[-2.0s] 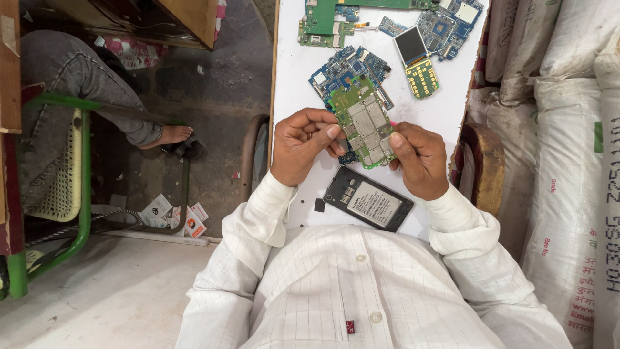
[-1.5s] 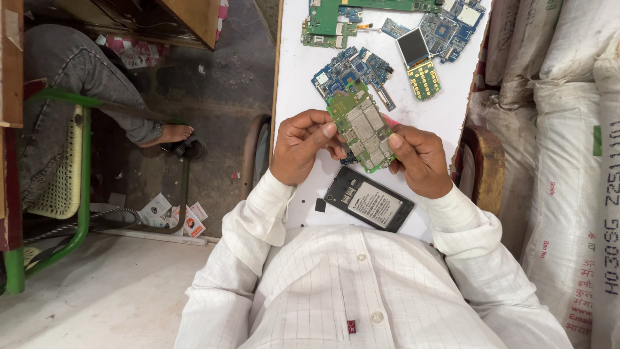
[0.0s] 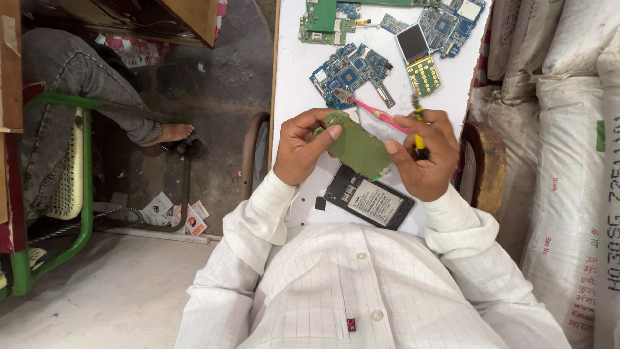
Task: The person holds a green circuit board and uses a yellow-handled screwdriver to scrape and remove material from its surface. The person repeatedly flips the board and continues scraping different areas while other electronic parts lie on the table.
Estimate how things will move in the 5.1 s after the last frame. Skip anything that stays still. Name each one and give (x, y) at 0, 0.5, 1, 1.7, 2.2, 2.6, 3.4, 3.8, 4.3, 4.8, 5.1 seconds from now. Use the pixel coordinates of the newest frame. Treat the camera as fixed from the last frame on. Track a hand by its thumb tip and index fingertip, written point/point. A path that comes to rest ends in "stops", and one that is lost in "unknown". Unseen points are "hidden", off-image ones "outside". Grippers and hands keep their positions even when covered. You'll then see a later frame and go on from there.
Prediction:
green circuit board with metal shields: (356, 145) (356, 159) (352, 156) (353, 151) (353, 144) (352, 147) (359, 132) (356, 126) (355, 123) (364, 137) (369, 134)
yellow-handled screwdriver: (418, 128) (389, 134) (380, 131) (399, 138) (378, 142) (376, 139) (388, 136) (385, 136) (384, 135) (389, 131) (393, 124)
left hand: (338, 131)/(344, 118) (346, 141)/(349, 127) (345, 138)/(348, 125) (338, 130)/(343, 120) (352, 137)/(343, 126) (348, 129)/(346, 128) (354, 143)/(354, 129) (353, 145)/(351, 141) (348, 138)/(348, 139) (346, 134)/(348, 135) (332, 128)/(334, 131)
right hand: (386, 144)/(399, 122) (374, 150)/(371, 134) (369, 147)/(367, 134) (373, 153)/(377, 136) (367, 156)/(374, 149) (367, 153)/(374, 144) (374, 149)/(381, 141) (375, 148)/(378, 139) (373, 146)/(376, 138) (377, 145)/(380, 137) (385, 138)/(387, 136)

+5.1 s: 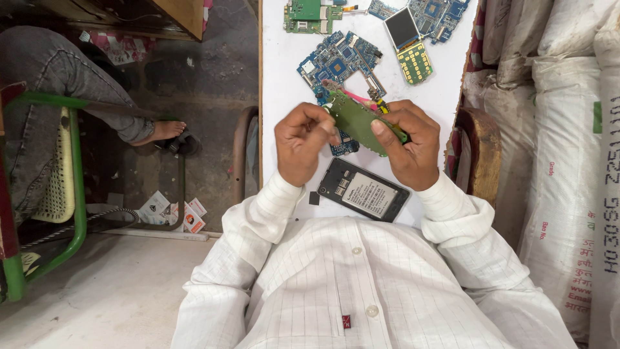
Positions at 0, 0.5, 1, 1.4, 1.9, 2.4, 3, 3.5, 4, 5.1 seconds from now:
green circuit board with metal shields: (359, 122) (362, 128) (358, 139) (356, 139) (354, 139) (353, 139) (349, 134) (359, 120) (349, 118) (355, 124)
yellow-handled screwdriver: (384, 111) (387, 110) (374, 117) (372, 117) (373, 116) (373, 117) (376, 117) (398, 118) (380, 148) (388, 125)
left hand: (321, 117)/(323, 120) (283, 95)/(284, 79) (341, 112)/(341, 113) (320, 97)/(326, 104) (295, 98)/(278, 67) (335, 112)/(334, 116) (314, 102)/(330, 115) (328, 111)/(330, 94) (325, 115)/(334, 103) (321, 118)/(327, 120)
right hand: (376, 125)/(378, 123) (395, 119)/(388, 129) (381, 126)/(381, 137) (378, 127)/(380, 138) (379, 126)/(380, 137) (373, 130)/(372, 132) (372, 132)/(370, 131) (375, 135)/(383, 125) (366, 149)/(362, 147) (375, 128)/(374, 132)

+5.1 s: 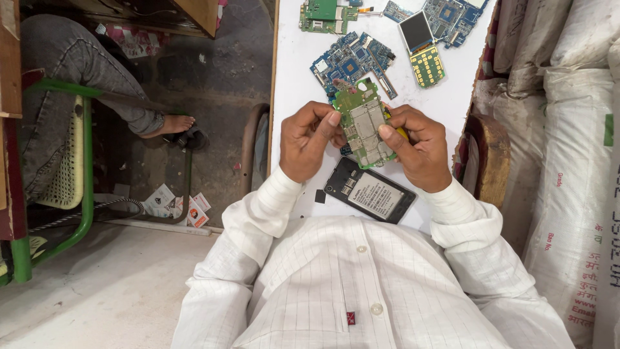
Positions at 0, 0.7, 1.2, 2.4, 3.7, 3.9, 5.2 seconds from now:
green circuit board with metal shields: (364, 124) (375, 116) (364, 122) (358, 124) (372, 117) (377, 117) (379, 117)
yellow-handled screwdriver: (397, 127) hidden hidden (393, 140) hidden hidden hidden
left hand: (331, 117)/(337, 119) (233, 78)/(237, 65) (345, 118)/(343, 120) (336, 109)/(341, 111) (371, 161)/(348, 70) (375, 176)/(348, 69) (373, 177)/(349, 72)
right hand: (385, 130)/(383, 133) (396, 120)/(390, 128) (384, 125)/(382, 133) (370, 143)/(377, 146) (393, 125)/(391, 138) (400, 119)/(395, 134) (403, 120)/(397, 133)

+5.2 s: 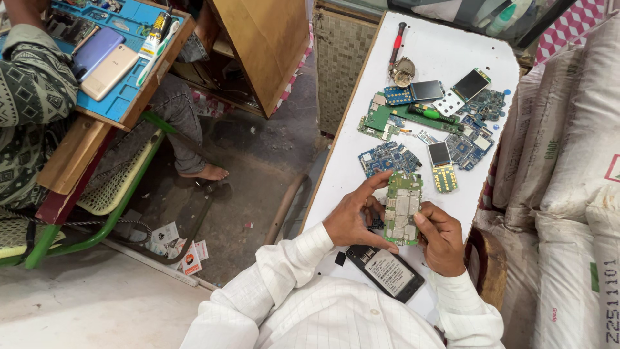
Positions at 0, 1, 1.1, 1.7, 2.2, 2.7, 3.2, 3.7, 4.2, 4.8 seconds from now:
green circuit board with metal shields: (403, 207) (406, 213) (406, 213) (399, 199) (397, 199) (399, 200) (396, 198) (395, 201) (387, 210) (385, 210)
left hand: (391, 253)/(387, 170) (389, 252)/(388, 173) (389, 251)/(388, 173) (388, 238)/(374, 171) (387, 226)/(371, 171) (386, 225)/(374, 171) (385, 223)/(371, 173) (377, 209)/(369, 173) (360, 184)/(373, 185) (362, 185)/(368, 184)
right hand: (420, 215)/(413, 225) (423, 216)/(415, 226) (423, 217)/(415, 226) (422, 217)/(413, 226) (422, 216)/(413, 226) (422, 218)/(414, 228) (419, 220)/(411, 224) (415, 224)/(411, 229) (412, 225)/(411, 231) (408, 222)/(414, 221)

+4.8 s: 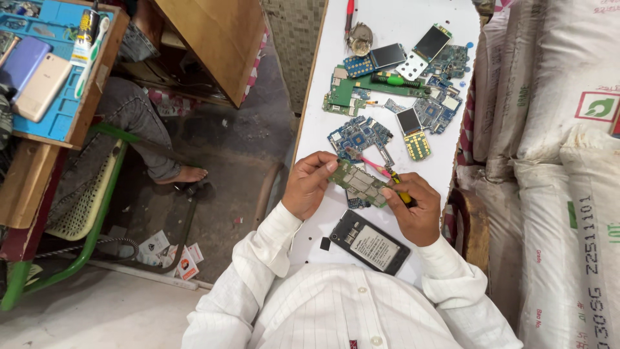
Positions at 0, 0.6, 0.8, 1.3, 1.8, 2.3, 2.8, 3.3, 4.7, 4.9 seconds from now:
green circuit board with metal shields: (360, 183) (365, 183) (368, 184) (368, 183) (372, 179) (367, 182) (363, 184) (362, 181) (373, 175) (375, 172)
yellow-handled screwdriver: (399, 185) (407, 182) (409, 181) (402, 177) (398, 177) hidden hidden hidden (406, 202) (407, 200)
right hand: (385, 192)/(391, 189) (393, 189)/(396, 188) (398, 189)/(398, 189) (397, 187)/(392, 190) (396, 187)/(394, 195) (391, 190)/(390, 203) (387, 194)/(387, 208) (390, 193)/(392, 208) (389, 199)/(387, 196) (390, 196)/(392, 201)

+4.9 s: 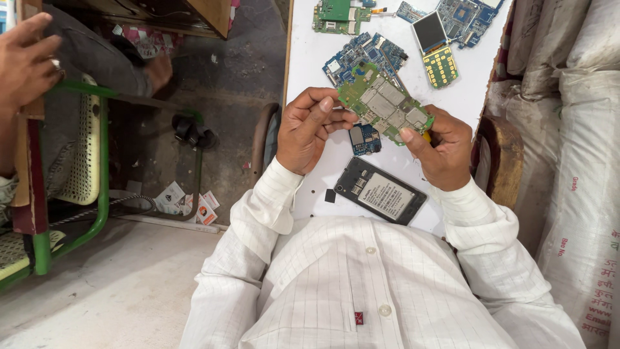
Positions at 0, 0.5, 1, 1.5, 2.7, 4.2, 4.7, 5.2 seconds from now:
green circuit board with metal shields: (385, 104) (382, 117) (388, 115) (391, 117) (375, 120) (385, 115) (386, 114) (384, 110)
yellow-handled screwdriver: (425, 135) (424, 139) (421, 105) (421, 104) (416, 133) (420, 104) (422, 102) hidden
left hand: (325, 101)/(337, 95) (326, 100)/(344, 94) (336, 107)/(346, 106) (334, 104)/(344, 105) (327, 100)/(333, 103) (323, 104)/(341, 106) (326, 109)/(344, 106) (330, 113)/(341, 94)
right hand: (404, 132)/(407, 137) (405, 139)/(403, 140) (414, 133)/(418, 133) (419, 134)/(419, 133) (400, 139)/(402, 137) (411, 129)/(420, 137) (413, 125)/(422, 136) (410, 130)/(411, 142)

